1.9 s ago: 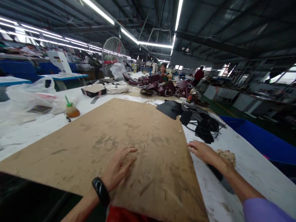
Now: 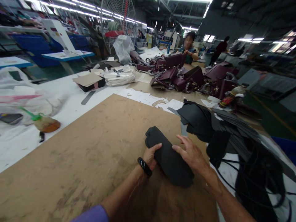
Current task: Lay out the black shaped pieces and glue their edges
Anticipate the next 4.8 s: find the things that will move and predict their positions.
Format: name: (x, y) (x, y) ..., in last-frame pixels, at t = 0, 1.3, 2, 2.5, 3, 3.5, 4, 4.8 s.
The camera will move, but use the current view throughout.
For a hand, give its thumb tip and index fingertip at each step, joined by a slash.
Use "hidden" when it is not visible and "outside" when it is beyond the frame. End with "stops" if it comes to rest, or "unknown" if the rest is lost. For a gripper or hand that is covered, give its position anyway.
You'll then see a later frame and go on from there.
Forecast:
black shaped piece: hidden hidden hidden (117, 117) (119, 108) stops
black shaped piece: hidden hidden hidden hidden hidden (106, 125) (119, 118) (118, 121)
black shaped piece: (169, 157) (75, 189) (94, 137) (89, 125) (93, 125) (91, 127) (94, 128) (95, 129)
left hand: (163, 144)/(163, 141) (85, 172)/(104, 163) (79, 131)/(96, 130) (88, 121)/(97, 121) (93, 122)/(100, 122) (92, 121)/(101, 120) (91, 122)/(101, 122) (90, 123)/(101, 123)
right hand: (172, 148)/(171, 139) (108, 167)/(115, 154) (109, 145)/(117, 146) (120, 115)/(129, 116) (114, 117)/(118, 115) (105, 120)/(106, 122) (117, 113)/(119, 118) (117, 116)/(122, 111)

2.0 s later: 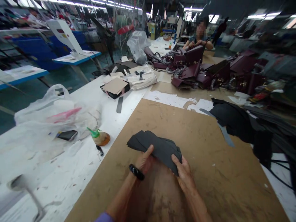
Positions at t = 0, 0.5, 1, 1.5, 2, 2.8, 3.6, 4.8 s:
black shaped piece: hidden (162, 124) (157, 112) stops
black shaped piece: hidden hidden hidden (149, 131) (157, 122) (154, 124) stops
black shaped piece: (155, 147) (142, 135) (145, 134) (143, 136) (148, 138) (149, 139) (142, 140) (131, 184)
left hand: (150, 145)/(154, 141) (143, 132)/(144, 130) (145, 132)/(148, 131) (145, 131)/(146, 128) (145, 133)/(146, 130) (145, 134)/(146, 130) (147, 136)/(148, 131) (133, 177)/(137, 169)
right hand: (173, 154)/(173, 153) (171, 123)/(175, 122) (158, 124)/(160, 121) (154, 128)/(153, 130) (160, 120)/(162, 124) (157, 121)/(158, 115) (154, 136)/(157, 140) (145, 169)/(147, 171)

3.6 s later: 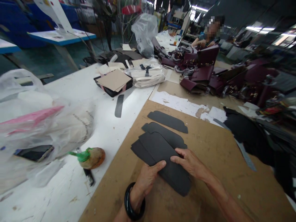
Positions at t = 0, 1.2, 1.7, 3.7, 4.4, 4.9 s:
black shaped piece: hidden outside (154, 206) hidden (167, 194) (167, 194)
black shaped piece: (155, 163) outside outside hidden hidden outside
left hand: (165, 160)/(162, 148) outside/(152, 218) outside unknown
right hand: (170, 157)/(174, 162) (160, 211)/(162, 213) (166, 187)/(167, 190) (248, 136)/(251, 129) (259, 133)/(260, 130) outside/(289, 210)

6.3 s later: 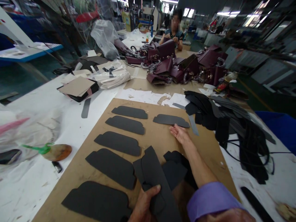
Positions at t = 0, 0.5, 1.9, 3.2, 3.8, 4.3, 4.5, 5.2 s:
black shaped piece: hidden (165, 168) (170, 132) stops
black shaped piece: hidden hidden (187, 171) (168, 147) stops
black shaped piece: (175, 171) (184, 181) (170, 211) (173, 201) (199, 178) (172, 168) stops
black shaped piece: (155, 185) (160, 199) (150, 208) outside outside outside (174, 208) (168, 197)
left hand: (159, 184)/(157, 176) (168, 192)/(167, 183) outside/(158, 208) (160, 219)/(159, 200) outside/(148, 215) outside outside (129, 174)/(126, 157)
right hand: (174, 124)/(172, 124) (171, 147)/(174, 150) (186, 163)/(184, 163) (187, 193)/(188, 196) (197, 194)/(196, 177) outside/(180, 220) (197, 205)/(191, 195) (169, 186)/(176, 171)

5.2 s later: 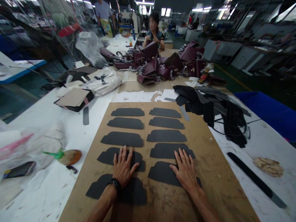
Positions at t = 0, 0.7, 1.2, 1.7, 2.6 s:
left hand: (135, 163)/(131, 150) (129, 131)/(126, 123) (128, 120)/(126, 114) (127, 125)/(128, 120) (123, 141)/(125, 137)
right hand: (171, 165)/(174, 152) (168, 133)/(170, 126) (168, 122)/(169, 117) (169, 128)/(168, 124) (178, 143)/(175, 139)

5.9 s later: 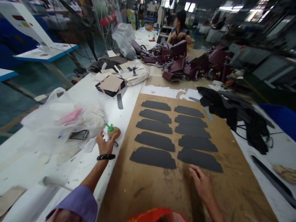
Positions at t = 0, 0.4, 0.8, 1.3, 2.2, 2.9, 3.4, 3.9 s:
glue bottle with green nozzle: (114, 133) (114, 133) (114, 133) (114, 133) (156, 168) (169, 162) (162, 150) (158, 150)
left hand: (116, 135)/(104, 130) (138, 137)/(139, 131) (143, 134)/(144, 130) (115, 142)/(107, 138) (159, 175)/(158, 160) (152, 161)/(153, 157) (147, 158)/(148, 146) (148, 157)/(148, 146)
right hand: (192, 169)/(189, 168) (175, 138)/(172, 133) (172, 127)/(168, 123) (169, 143)/(168, 139) (161, 171)/(160, 159) (172, 163)/(170, 158) (157, 152)/(164, 143) (155, 151)/(158, 141)

